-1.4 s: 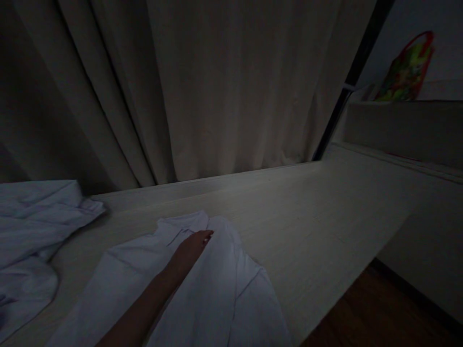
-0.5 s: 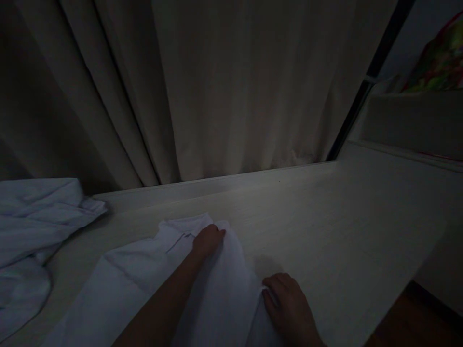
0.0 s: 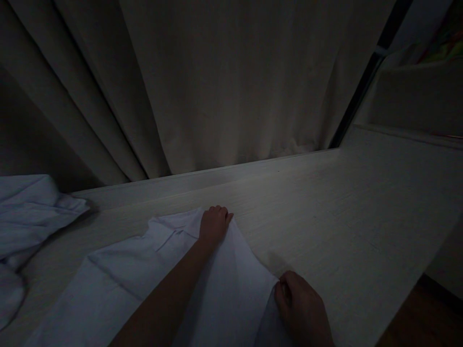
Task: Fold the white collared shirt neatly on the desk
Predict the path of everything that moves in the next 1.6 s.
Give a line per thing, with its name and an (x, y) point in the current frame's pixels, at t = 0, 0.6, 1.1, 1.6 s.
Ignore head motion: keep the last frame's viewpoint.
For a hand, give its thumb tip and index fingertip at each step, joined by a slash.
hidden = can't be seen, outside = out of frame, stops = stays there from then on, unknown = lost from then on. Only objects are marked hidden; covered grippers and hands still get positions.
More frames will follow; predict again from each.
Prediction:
white collared shirt: (187, 307) (182, 311) (171, 318) (181, 313)
left hand: (232, 214)/(227, 218) (220, 243)/(216, 231) (113, 286)/(103, 268) (121, 280)/(110, 261)
right hand: (280, 285)/(280, 294) (293, 276)/(291, 281) (215, 239)/(224, 222) (220, 234)/(235, 218)

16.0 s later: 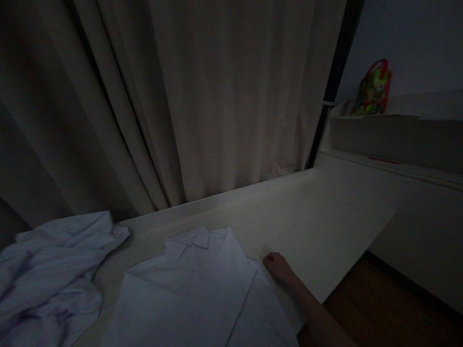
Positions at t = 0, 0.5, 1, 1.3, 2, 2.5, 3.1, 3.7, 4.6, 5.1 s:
white collared shirt: (195, 299) (193, 311) (206, 319) (193, 321) (193, 321) (192, 320) (191, 315) (191, 315) (187, 274) (188, 276)
right hand: (265, 259)/(264, 263) (262, 259)/(262, 261) (261, 264)/(263, 269) (262, 263)/(264, 268) (262, 262)/(264, 268) (260, 264)/(263, 269) (246, 256)/(246, 250) (209, 244)/(213, 234) (206, 243)/(211, 233) (206, 242)/(211, 232)

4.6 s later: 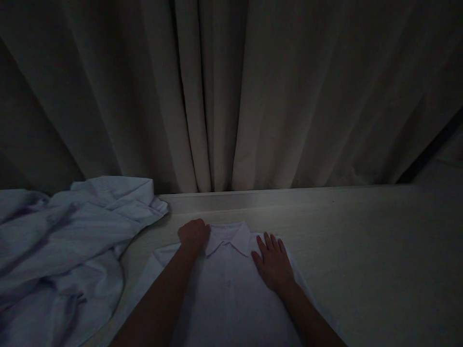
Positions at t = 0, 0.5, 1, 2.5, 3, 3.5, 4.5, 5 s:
left hand: (210, 224)/(203, 229) (203, 225)/(200, 228) (205, 227)/(200, 234) (206, 231)/(200, 235) (198, 247)/(196, 255) (199, 250)/(199, 247) (205, 223)/(205, 229) (204, 230)/(202, 234)
right hand: (254, 252)/(259, 237) (255, 251)/(259, 237) (255, 252)/(259, 237) (256, 253)/(260, 239) (239, 234)/(237, 223) (242, 242)/(242, 243) (242, 219)/(241, 218) (247, 227)/(250, 233)

